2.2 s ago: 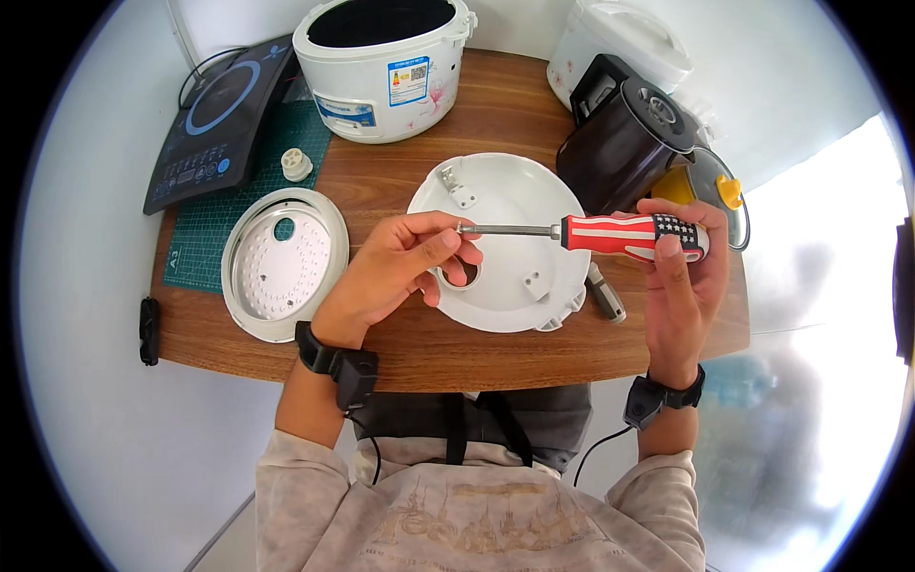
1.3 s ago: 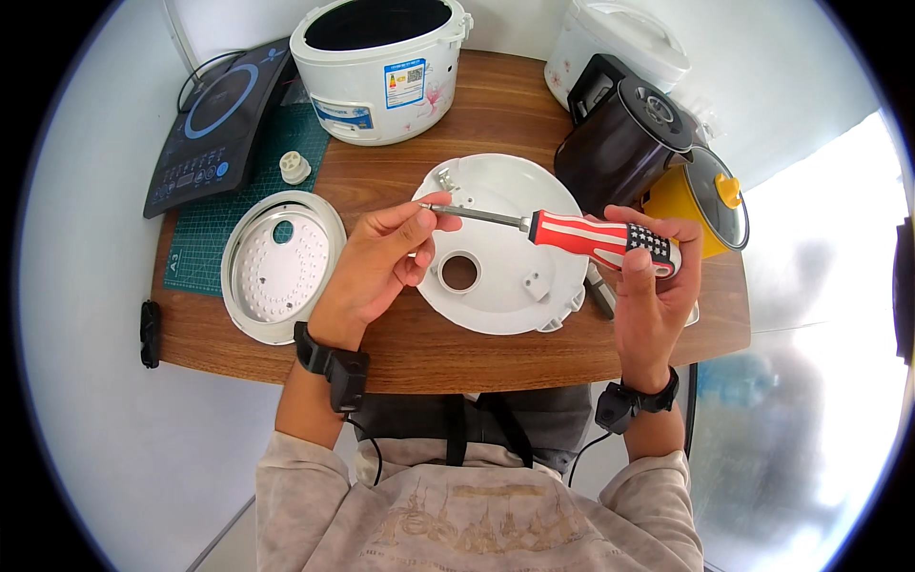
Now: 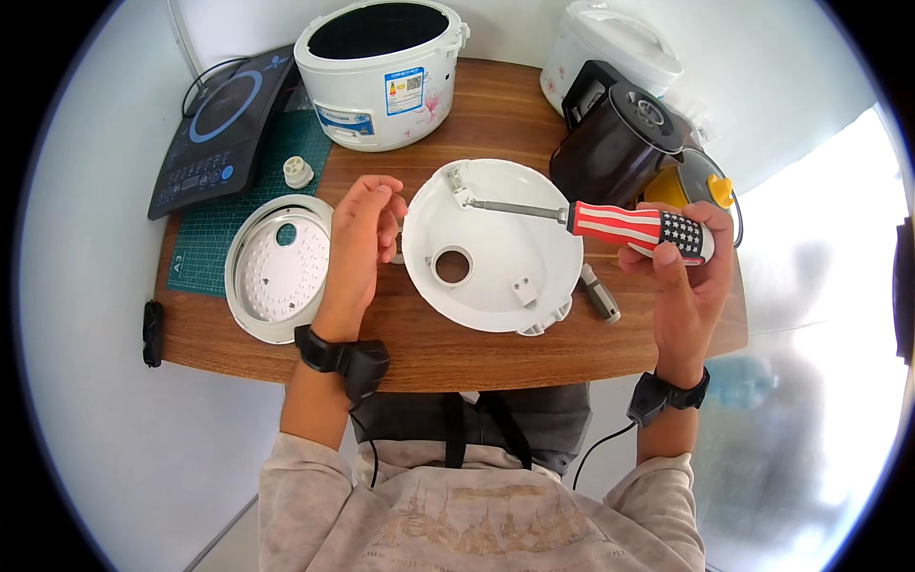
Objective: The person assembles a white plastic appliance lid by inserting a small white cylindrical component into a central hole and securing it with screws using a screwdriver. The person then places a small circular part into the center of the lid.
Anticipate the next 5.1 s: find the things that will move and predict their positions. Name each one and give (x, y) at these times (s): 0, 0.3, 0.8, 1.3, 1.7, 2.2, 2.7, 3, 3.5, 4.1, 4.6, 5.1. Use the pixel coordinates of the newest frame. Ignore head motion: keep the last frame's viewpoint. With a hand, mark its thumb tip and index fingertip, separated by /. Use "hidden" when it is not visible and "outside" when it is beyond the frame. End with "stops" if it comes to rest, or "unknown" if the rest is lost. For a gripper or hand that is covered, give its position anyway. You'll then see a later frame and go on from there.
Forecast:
screwdriver with stars-and-stripes handle: (603, 222) (591, 232) (572, 235) (572, 237) (572, 240) (566, 241) (601, 226) (608, 224) (578, 198) (568, 212) (554, 213) (545, 202)
white plastic rice cooker lid shell: (493, 246) (493, 246) (493, 246) (493, 246) (493, 246) (493, 246) (493, 246) (495, 245) (505, 269) (512, 294) (513, 296) (517, 300)
small metal screw: (466, 203) (457, 218) (449, 223) (443, 223) (452, 229) (450, 234) (477, 213) (493, 220) (496, 222) (503, 243) stops
left hand: (384, 189)/(400, 185) (437, 216)/(449, 203) (438, 223)/(450, 212) (432, 223)/(444, 211) (443, 233)/(452, 222) (453, 242)/(458, 211) (388, 187)/(393, 186) (417, 210)/(409, 190) (426, 245)/(444, 198) (438, 263)/(462, 218) (443, 261)/(467, 216) (445, 264)/(468, 223)
right hand: (661, 243)/(683, 211) (647, 251)/(671, 218) (620, 260)/(653, 219) (624, 267)/(655, 223) (615, 262)/(649, 220) (614, 261)/(645, 218) (654, 248)/(681, 206) (653, 235)/(684, 194) (608, 195)/(636, 149) (585, 201)/(615, 150) (570, 203)/(595, 148) (580, 170)/(576, 130)

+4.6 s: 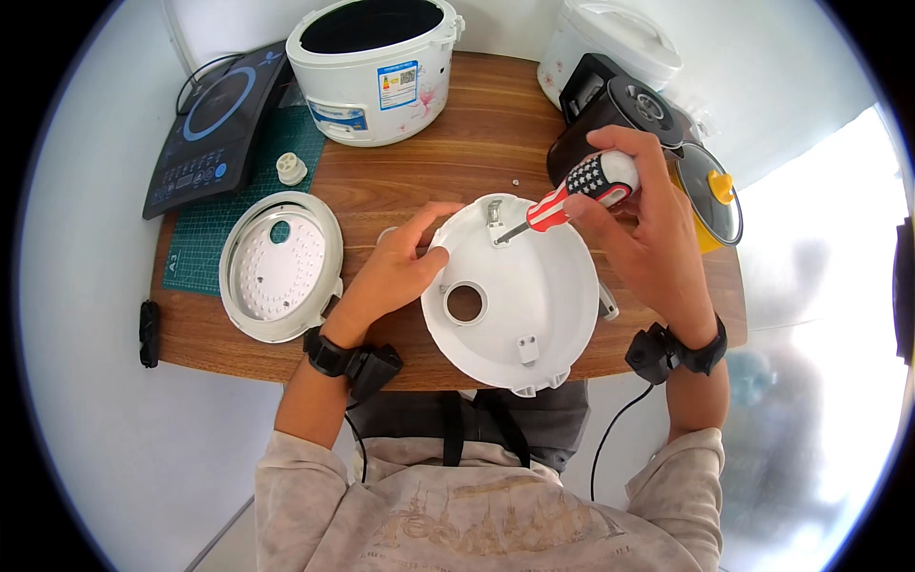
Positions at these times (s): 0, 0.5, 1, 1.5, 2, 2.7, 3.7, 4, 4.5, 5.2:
screwdriver with stars-and-stripes handle: (552, 209) (543, 197) (539, 207) (534, 198) (541, 201) (541, 204) (556, 209) (547, 202) (547, 208) (542, 208)
left hand: (439, 258)/(463, 211) (441, 260)/(464, 218) (451, 267)/(468, 219) (455, 266)/(469, 220) (458, 263)/(470, 220) (457, 266)/(470, 220) (450, 274)/(472, 221) stops
right hand: (569, 199)/(594, 142) (579, 164)/(575, 123) (567, 158)/(591, 144) (558, 162)/(556, 133) (548, 147)/(573, 134) (549, 155)/(570, 142) (585, 164)/(612, 156) (577, 198)/(569, 147) (560, 154)/(604, 161) (570, 181)/(583, 156)

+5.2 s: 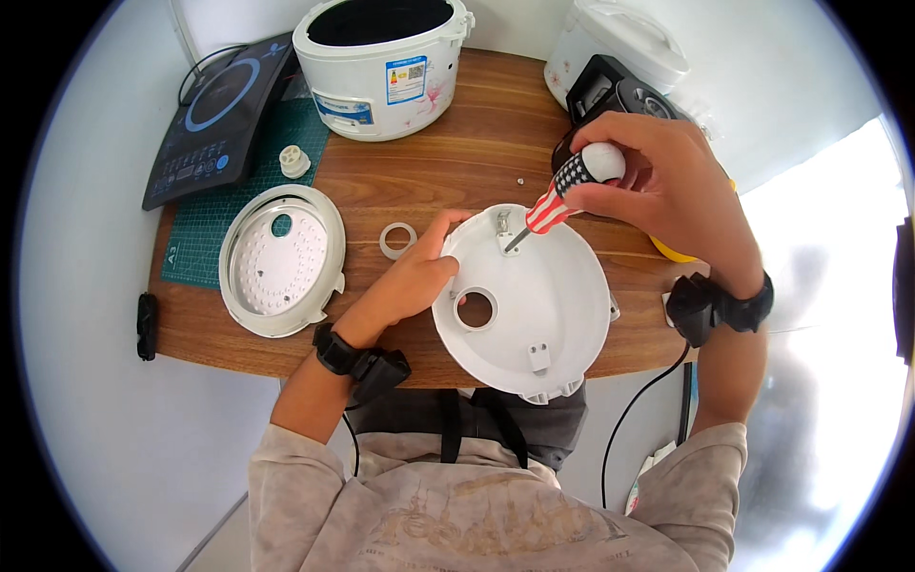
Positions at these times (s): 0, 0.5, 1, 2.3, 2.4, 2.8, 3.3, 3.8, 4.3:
screwdriver with stars-and-stripes handle: (548, 209) (541, 211) (544, 214) (559, 224) (558, 223) (559, 227) (564, 235) (571, 252) (567, 246)
white plastic rice cooker lid shell: (522, 300) (521, 302) (520, 303) (522, 316) (521, 316) (523, 313) (527, 318) stops
small metal screw: (506, 250) (505, 253) (511, 254) (527, 266) (526, 264) (518, 262) hidden hidden hidden
left hand: (451, 269)/(473, 221) (450, 270)/(475, 220) (450, 269)/(473, 220) (458, 275)/(481, 233) (457, 274)/(480, 234) (458, 275)/(482, 233) (468, 278)/(494, 236) stops
right hand: (576, 183)/(589, 158) (563, 189)/(556, 157) (553, 159)/(593, 150) (570, 228)/(571, 180) (565, 226)/(572, 178) (560, 222)/(588, 178) (577, 228)/(598, 192) (593, 261)/(609, 213) (577, 262)/(597, 205)

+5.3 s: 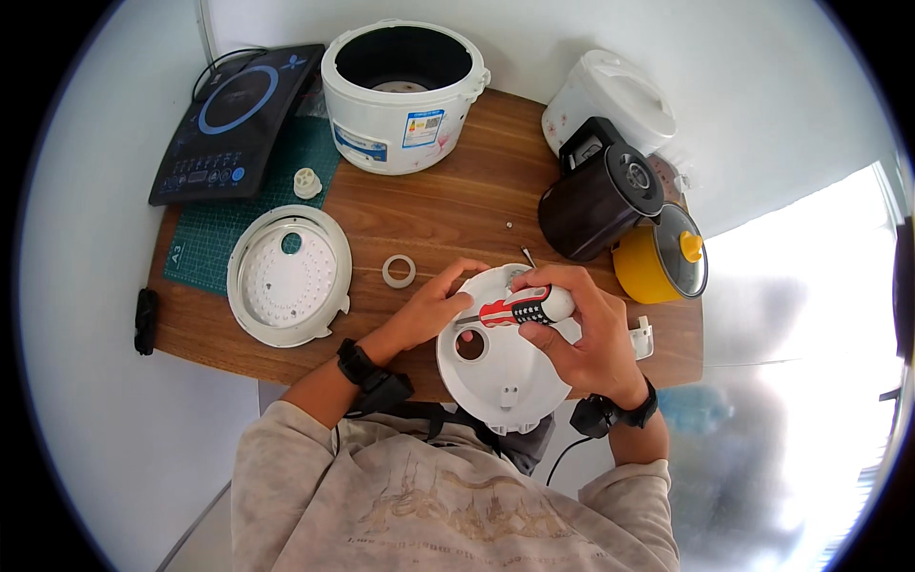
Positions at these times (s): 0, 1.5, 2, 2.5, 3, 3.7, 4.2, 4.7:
screwdriver with stars-and-stripes handle: (500, 312) (626, 312) (633, 326) (629, 325) (624, 323) (617, 330) (629, 340) (620, 338)
white plastic rice cooker lid shell: (508, 347) (528, 349) (528, 349) (528, 349) (528, 349) (528, 349) (505, 344) (503, 344)
small metal screw: hidden hidden (486, 288) (498, 290) (503, 289) (519, 311) (574, 342) (570, 340)
left hand: (472, 301)/(488, 270) (497, 293)/(498, 284) (475, 267)/(481, 279) (488, 271)/(491, 284) (496, 275)/(494, 283) (519, 300)/(515, 291) (459, 293)/(447, 261) (467, 309)/(455, 279)
right hand: (518, 329)/(530, 282) (651, 337)/(682, 296) (667, 364)/(693, 316) (667, 359)/(692, 314) (648, 355)/(687, 316) (650, 341)/(667, 319) (649, 334)/(672, 328) (636, 334)/(661, 326)

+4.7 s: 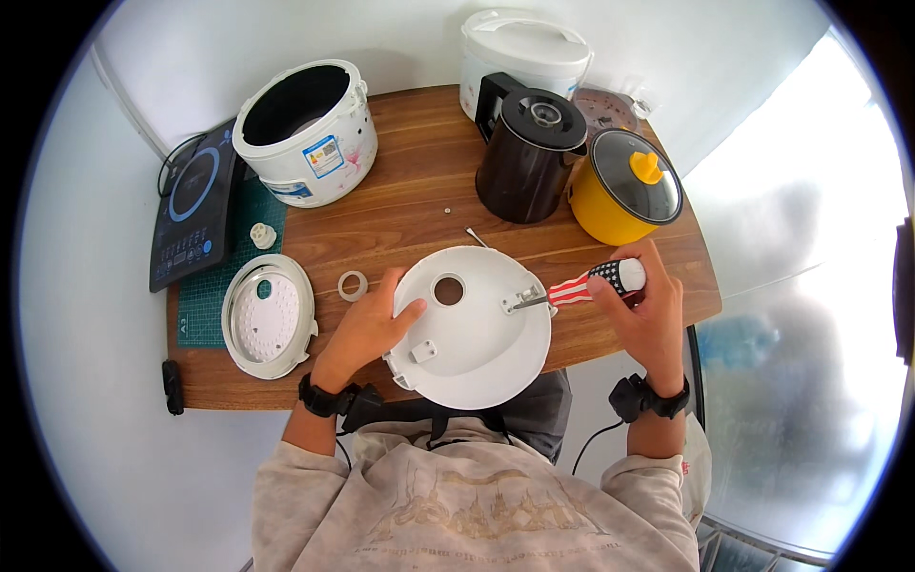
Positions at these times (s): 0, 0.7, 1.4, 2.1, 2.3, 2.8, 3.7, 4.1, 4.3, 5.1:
screwdriver with stars-and-stripes handle: (569, 290) (551, 299) (540, 291) (535, 287) (538, 299) (536, 287) (541, 296) (545, 288) stops
left hand: (422, 303)/(409, 278) (404, 308)/(408, 279) (403, 307)/(410, 277) (402, 314)/(407, 282) stops
right hand: (585, 282)/(616, 264) (563, 305)/(589, 274) (589, 288)/(581, 247) (555, 294)/(566, 256) (564, 303)/(583, 271) (559, 290)/(567, 254) (572, 301)/(579, 268) (560, 279)/(566, 248) (562, 304)/(567, 264) (577, 278)/(571, 248)

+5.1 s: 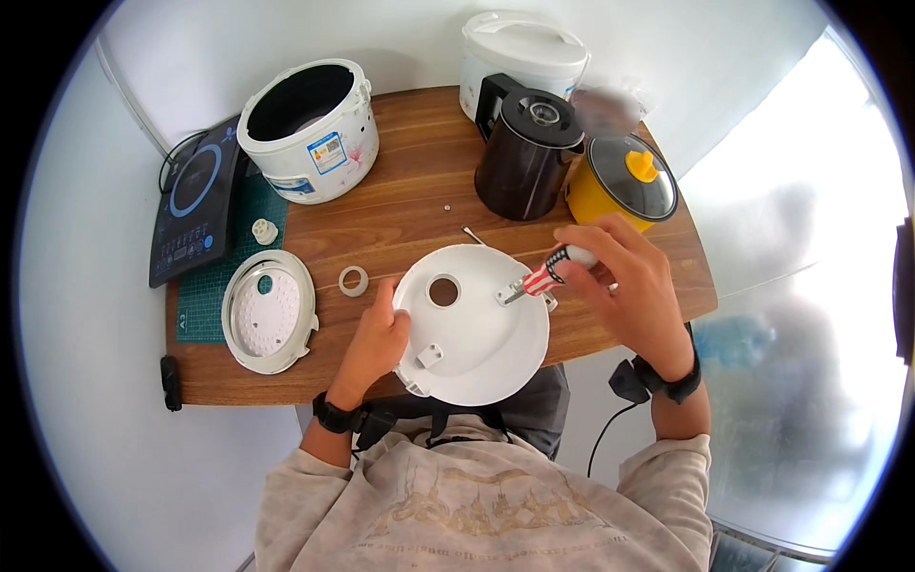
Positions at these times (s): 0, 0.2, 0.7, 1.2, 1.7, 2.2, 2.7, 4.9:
screwdriver with stars-and-stripes handle: (539, 280) (538, 280) (540, 279) (531, 288) (534, 299) (536, 289) (549, 292) (610, 272)
white plastic rice cooker lid shell: (470, 325) (471, 325) (471, 324) (472, 323) (470, 324) (468, 322) (469, 322) (420, 270)
left hand: (401, 311)/(405, 281) (400, 312)/(404, 282) (401, 311)/(405, 282) (402, 308)/(405, 277) (399, 311)/(404, 279) (399, 311)/(402, 278) (400, 314)/(403, 278) (358, 305)/(354, 288)
right hand: (576, 270)/(569, 241) (578, 276)/(574, 245) (562, 266)/(563, 246) (547, 294)/(570, 265) (551, 308)/(549, 295) (541, 276)/(561, 271) (567, 270)/(587, 274) (623, 269)/(640, 256)

